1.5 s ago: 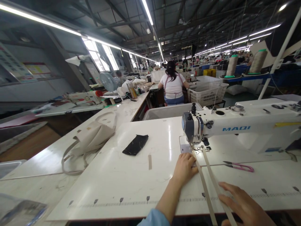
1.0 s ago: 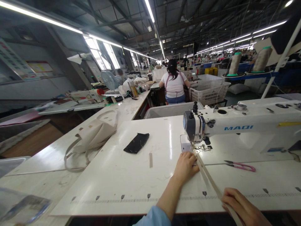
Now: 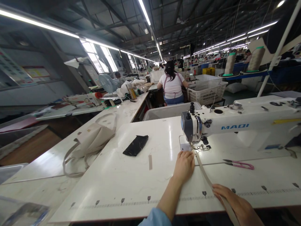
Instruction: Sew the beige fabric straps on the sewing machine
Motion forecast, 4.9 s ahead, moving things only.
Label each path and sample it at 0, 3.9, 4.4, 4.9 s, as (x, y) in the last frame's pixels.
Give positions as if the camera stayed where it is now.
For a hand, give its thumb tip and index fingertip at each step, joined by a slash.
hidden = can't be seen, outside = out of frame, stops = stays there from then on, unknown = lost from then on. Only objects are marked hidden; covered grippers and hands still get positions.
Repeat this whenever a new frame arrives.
left hand: (194, 160)/(197, 155) (201, 167)/(198, 160) (204, 169)/(198, 160) (204, 169)/(198, 160)

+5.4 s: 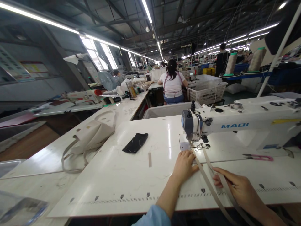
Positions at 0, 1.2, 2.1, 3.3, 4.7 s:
beige fabric strap: (211, 188) (205, 189) (199, 168) hidden hidden
beige fabric strap: (225, 185) (217, 185) (214, 180) (207, 183) (199, 172)
left hand: (201, 166)/(197, 158) (200, 165)/(197, 159) (199, 166)/(196, 160) (188, 160)/(194, 152) (188, 161)/(194, 154)
right hand: (220, 180)/(213, 171) (207, 168)/(202, 163) (205, 167)/(200, 160) (199, 163)/(196, 162) (194, 160)/(191, 156)

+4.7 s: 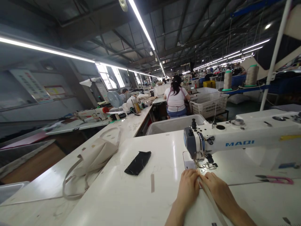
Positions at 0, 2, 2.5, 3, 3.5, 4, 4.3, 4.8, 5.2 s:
beige fabric strap: (211, 198) (213, 200) (225, 216) (227, 220) (225, 217) (224, 216) (216, 218) (219, 217) (221, 218)
beige fabric strap: hidden hidden (245, 215) (242, 216) (239, 215) (238, 216) stops
left hand: (197, 183)/(202, 176) (210, 192)/(204, 182) (212, 192)/(206, 182) (213, 191)/(206, 182) (211, 189)/(206, 182) stops

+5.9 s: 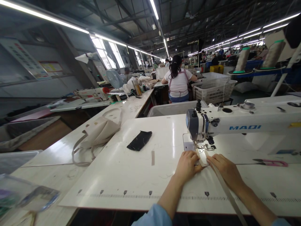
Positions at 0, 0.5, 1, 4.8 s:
beige fabric strap: (225, 187) (224, 186) (218, 186) (209, 182)
left hand: (205, 166)/(200, 161) (207, 172)/(200, 162) (198, 159)/(200, 155) (205, 166)/(200, 155)

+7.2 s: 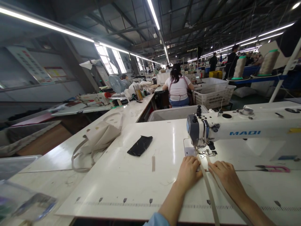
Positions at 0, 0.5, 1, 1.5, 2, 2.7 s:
beige fabric strap: (209, 190) (209, 192) (206, 178) (201, 166) hidden hidden
beige fabric strap: (225, 192) (226, 194) (226, 193) (225, 192) (225, 193) (215, 190)
left hand: (204, 170)/(202, 166) (203, 170)/(202, 165) (203, 171)/(203, 164) (204, 172)/(201, 167) (200, 166)/(202, 163) (195, 163)/(200, 159)
right hand: (211, 170)/(208, 165) (212, 171)/(208, 166) (212, 170)/(208, 165) (212, 171)/(208, 166) (211, 171)/(207, 166) (201, 163)/(198, 160)

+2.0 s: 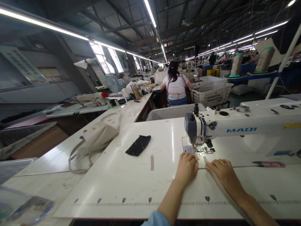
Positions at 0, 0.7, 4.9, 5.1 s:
beige fabric strap: (223, 190) (213, 187) (205, 191) (209, 193)
left hand: (198, 163)/(200, 161) (193, 161)/(198, 157) (203, 170)/(200, 162) (204, 170)/(201, 162)
right hand: (209, 169)/(205, 164) (199, 161)/(196, 158) unknown

